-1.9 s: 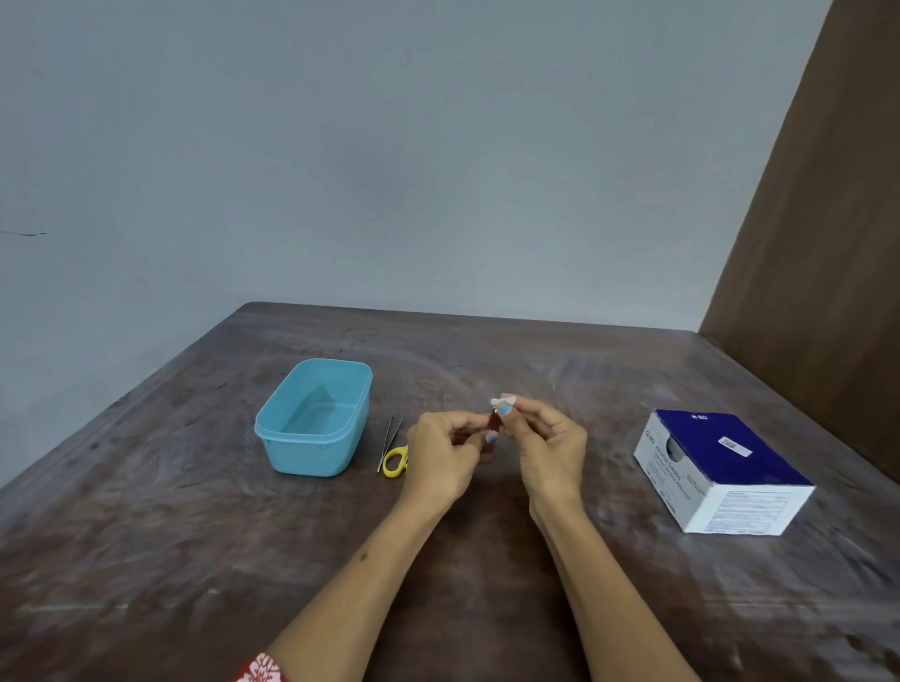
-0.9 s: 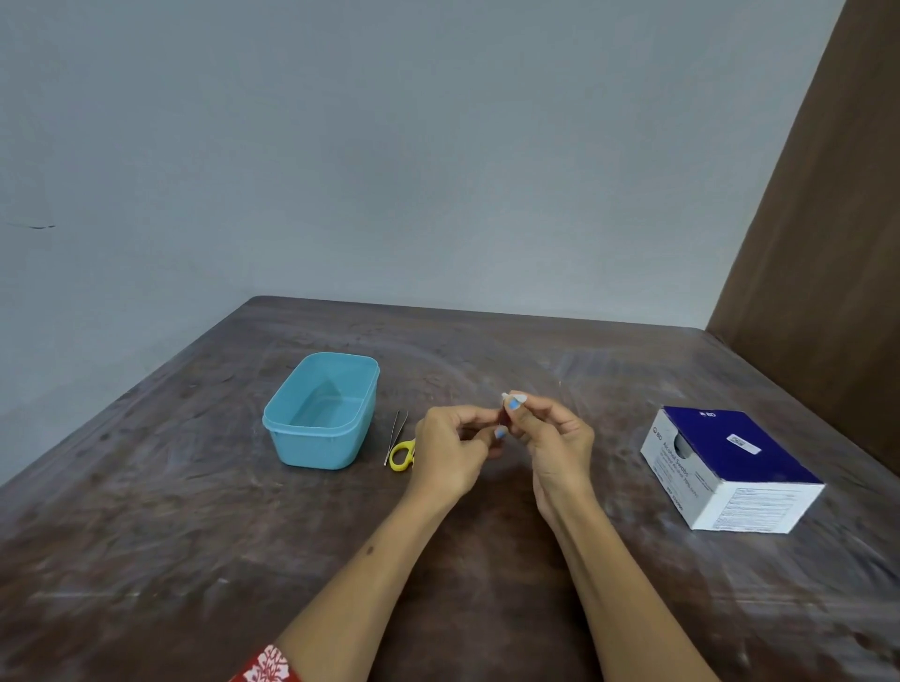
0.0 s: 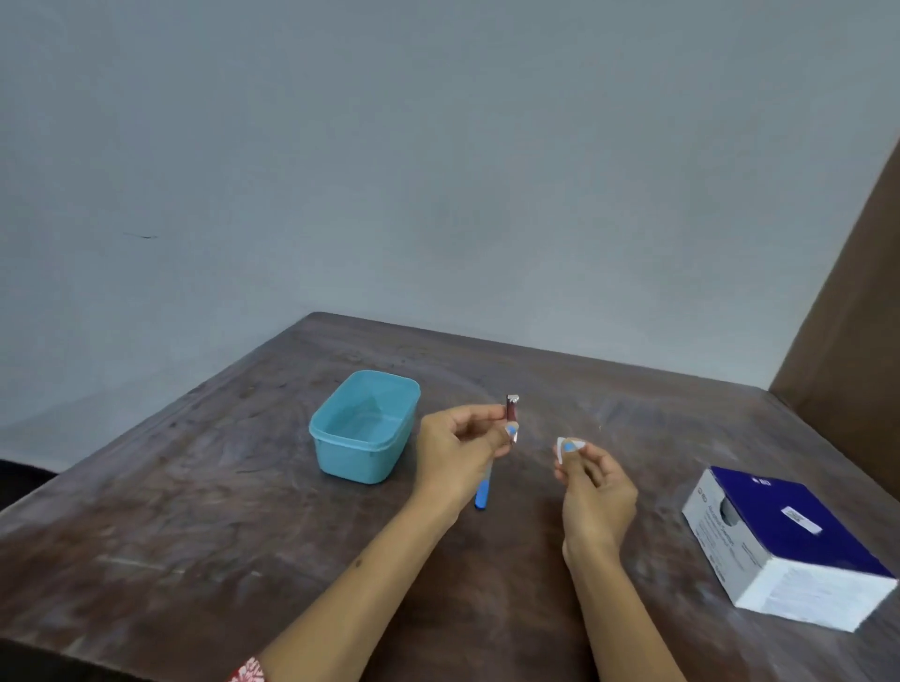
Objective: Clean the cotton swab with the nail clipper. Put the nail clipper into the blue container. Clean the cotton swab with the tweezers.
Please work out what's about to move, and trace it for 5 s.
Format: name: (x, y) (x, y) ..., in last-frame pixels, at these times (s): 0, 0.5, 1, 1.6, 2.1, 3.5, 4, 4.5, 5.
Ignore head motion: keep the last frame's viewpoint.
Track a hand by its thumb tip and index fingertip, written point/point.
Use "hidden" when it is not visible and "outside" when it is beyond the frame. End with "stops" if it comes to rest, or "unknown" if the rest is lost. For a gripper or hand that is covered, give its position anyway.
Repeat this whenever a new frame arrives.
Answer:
small white swab pad: (567, 447) (558, 446) (551, 447) (552, 448) (552, 446) (534, 450) (522, 449) (529, 451) (532, 452)
metal nail file with blue handle: (485, 485) (485, 485) (485, 485) hidden hidden (524, 428) (526, 431) (523, 431) (512, 413)
left hand: (514, 429)/(514, 411) (390, 417)/(390, 404) (383, 409)/(378, 400) (486, 466)/(479, 456) (494, 476)/(491, 468) (514, 451)/(520, 435) (512, 457)/(519, 435) (507, 455)/(516, 428) (503, 446)/(507, 420)
right hand: (569, 445)/(574, 441) (559, 440)/(565, 441) (552, 442)/(555, 439) (549, 441)/(552, 443) (551, 439)/(558, 437) (546, 449)/(550, 423) (520, 449)/(547, 424) (529, 446)/(544, 435) (534, 454)/(567, 449)

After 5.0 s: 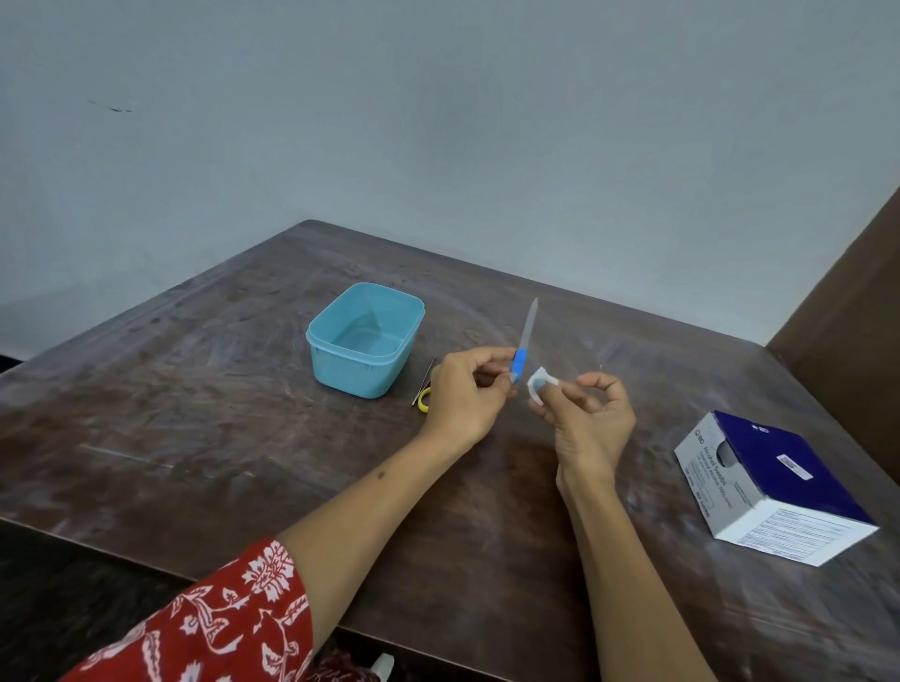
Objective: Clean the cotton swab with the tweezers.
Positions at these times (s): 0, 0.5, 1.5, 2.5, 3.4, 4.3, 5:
small white swab pad: (539, 382) (536, 382) (527, 384) (509, 386) stops
metal nail file with blue handle: (525, 342) (533, 349) (531, 361) (510, 363) stops
left hand: (510, 374)/(516, 348) (519, 380)/(526, 355) (518, 353)/(513, 331) (505, 353)/(510, 343) stops
right hand: (540, 386)/(576, 383) (554, 381)/(571, 361) (530, 381)/(551, 379) (511, 387)/(508, 378) (505, 394)/(500, 393) (513, 387)/(510, 381) (510, 385)/(505, 379)

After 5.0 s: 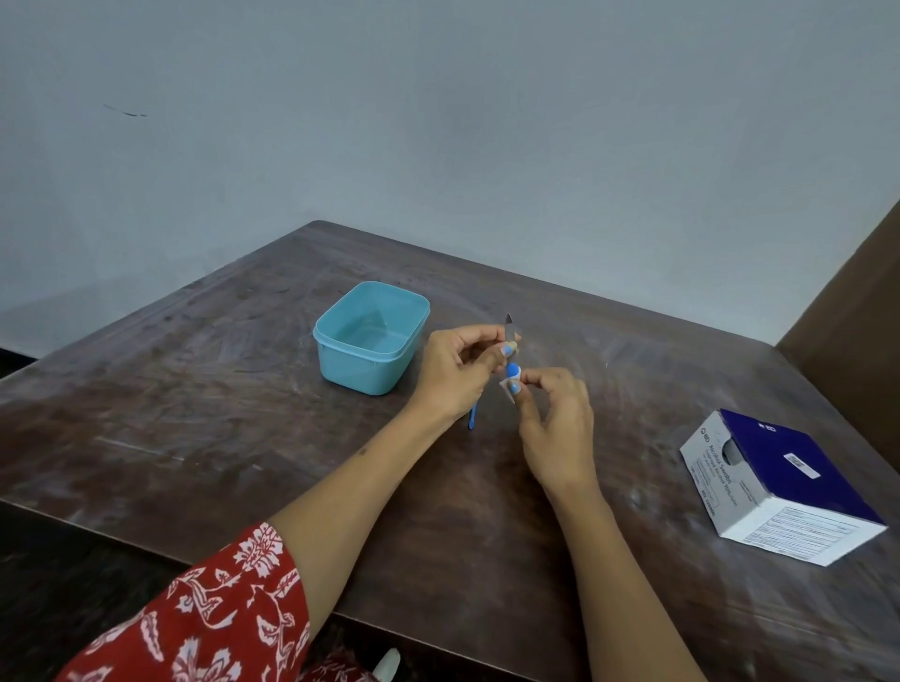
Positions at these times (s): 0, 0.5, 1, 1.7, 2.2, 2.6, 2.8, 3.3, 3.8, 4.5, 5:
small white swab pad: (510, 384) (509, 388) (511, 384) (510, 387) (522, 385) (529, 364) (530, 363) (547, 363) (533, 380) (546, 372) (534, 382)
metal nail file with blue handle: (512, 356) (509, 349) (513, 356) (511, 355) (511, 343) (527, 368) (527, 370) (538, 398) (534, 391) (537, 400) (535, 389)
left hand: (507, 348)/(509, 334) (503, 339)/(504, 325) (508, 347)/(511, 333) (508, 345)/(514, 331) (510, 348)/(509, 338) (522, 377)/(532, 357) (524, 390)/(534, 361) (528, 417)/(533, 396) (516, 410)/(530, 389) (521, 420)/(534, 399) (515, 408)/(531, 384)
right hand: (514, 383)/(509, 376) (512, 385)/(506, 385) (512, 381)/(523, 359) (510, 391)/(536, 362) (529, 387)/(545, 379) (541, 378)/(536, 359) (543, 382)/(533, 364) (553, 376)/(549, 359) (536, 387)/(535, 374) (550, 383)/(546, 368) (537, 388)/(535, 378)

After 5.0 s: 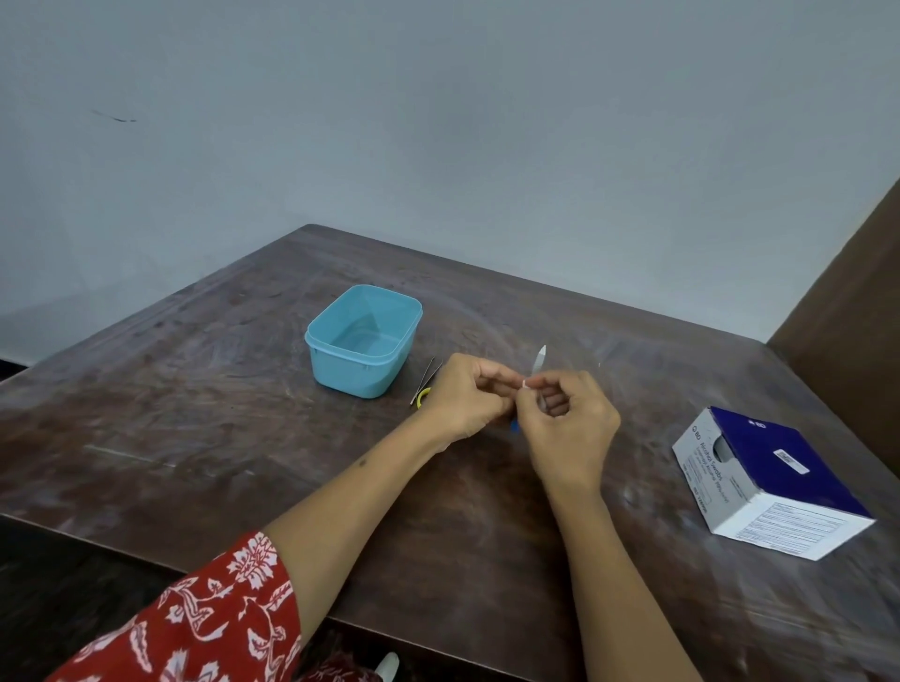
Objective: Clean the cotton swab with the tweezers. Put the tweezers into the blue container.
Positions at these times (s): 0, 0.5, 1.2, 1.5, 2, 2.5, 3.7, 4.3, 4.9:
small white swab pad: (526, 382) (558, 371) (567, 353) (529, 375) (541, 369) (551, 367) (587, 366) (566, 371) (560, 369)
metal nail file with blue handle: (527, 389) (539, 407) (544, 388) (531, 377) (539, 392) (544, 408) (552, 404) (380, 306) (376, 323)
left hand: (508, 409)/(524, 385) (521, 420)/(537, 399) (530, 403)/(535, 385) (513, 402)/(529, 384) (523, 421)/(539, 404) (526, 432)/(541, 413) (543, 434)/(546, 416) (355, 322)/(358, 311) (398, 302)/(401, 301)
right hand: (529, 388)/(528, 379) (562, 382)/(561, 364) (573, 363)/(573, 347) (534, 383)/(532, 369) (546, 379)/(545, 364) (558, 373)/(557, 359) (597, 379)/(592, 365) (575, 380)/(573, 364) (570, 380)/(566, 365)

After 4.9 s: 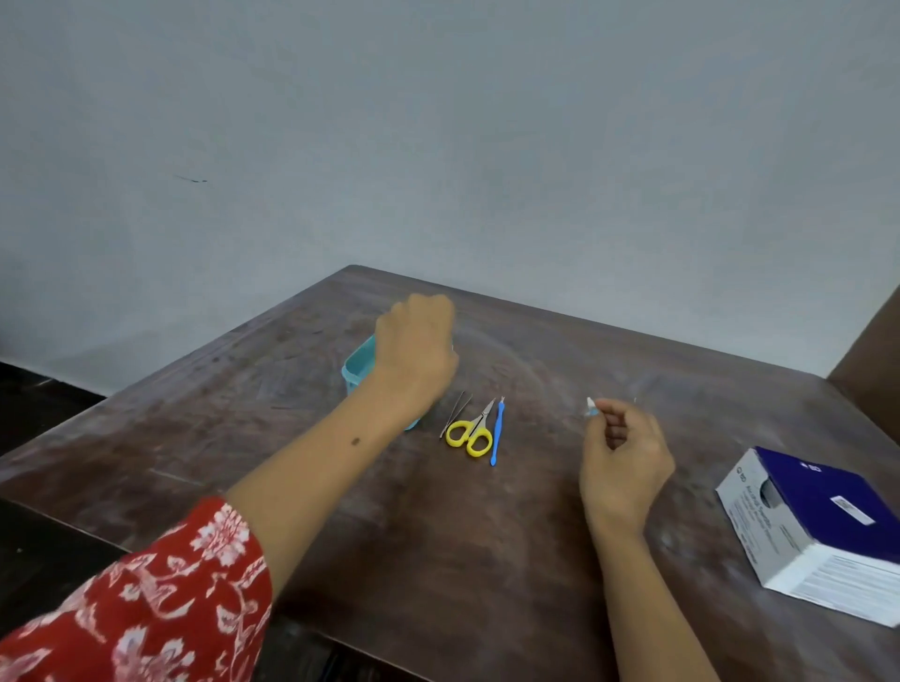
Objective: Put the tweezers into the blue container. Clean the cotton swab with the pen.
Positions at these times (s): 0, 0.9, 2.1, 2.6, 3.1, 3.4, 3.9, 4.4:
small white swab pad: (591, 405) (593, 408) (579, 407) (583, 404) (590, 429) (582, 414) stops
metal nail file with blue handle: (409, 359) (403, 382) stops
blue pen-shaped cuticle tool: (498, 432) (549, 405) (567, 405) (567, 405) (570, 406) (568, 405) (564, 401) (572, 411)
left hand: (428, 338)/(432, 338) (542, 406)/(536, 402) (561, 426)/(569, 405) (558, 423)/(567, 403) (561, 427)/(566, 409) (559, 425)/(568, 409) (558, 423)/(564, 406) (567, 432)/(575, 417)
right hand: (601, 416)/(596, 401) (599, 408)/(601, 396) (579, 408)/(579, 401) (579, 407)/(584, 397) (599, 423)/(597, 418) (589, 408)/(594, 401) (575, 414)/(587, 408) (584, 408)/(597, 408)

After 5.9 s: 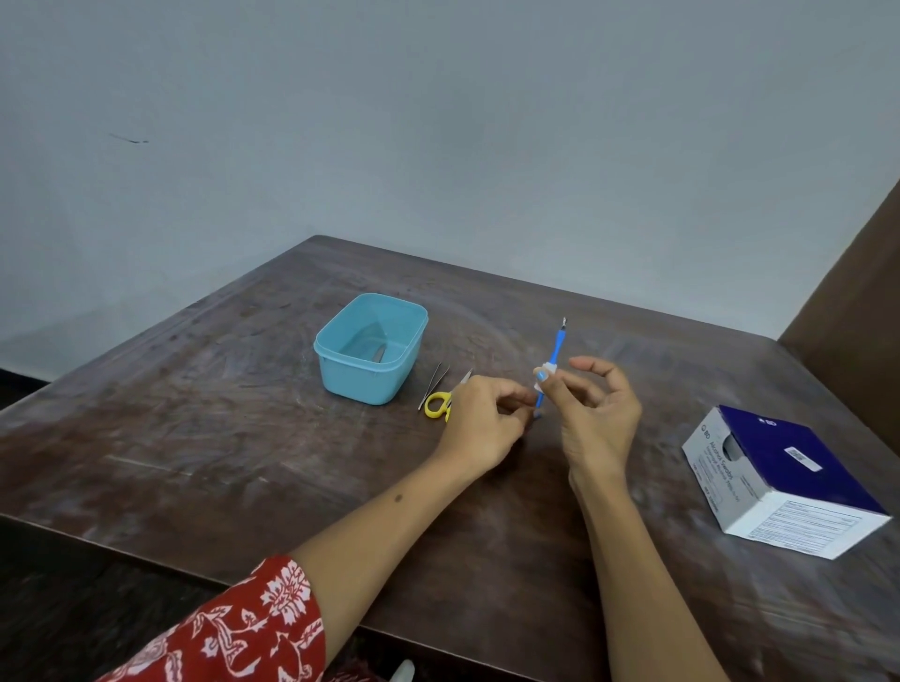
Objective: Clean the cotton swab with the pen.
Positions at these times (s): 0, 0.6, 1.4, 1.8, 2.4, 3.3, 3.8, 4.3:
small white swab pad: (546, 373) (536, 373) (544, 374) (555, 372) (555, 365) (582, 359) (579, 357) (561, 361)
blue pen-shaped cuticle tool: (551, 366) (542, 363) (551, 368) (558, 376) (555, 370) (555, 384) (551, 382) (548, 376)
left hand: (533, 408)/(539, 398) (520, 406)/(535, 400) (525, 409)/(534, 401) (534, 418)/(540, 412) (531, 409)/(538, 405) (526, 405)/(533, 391) (518, 399)/(528, 388) (517, 395)/(528, 382)
right hand: (540, 368)/(570, 365) (530, 370)/(532, 377) (539, 367)/(541, 379) (555, 363)/(553, 377) (548, 364)/(550, 367) (578, 359)/(579, 358) (573, 357)/(578, 356) (558, 361)/(562, 359)

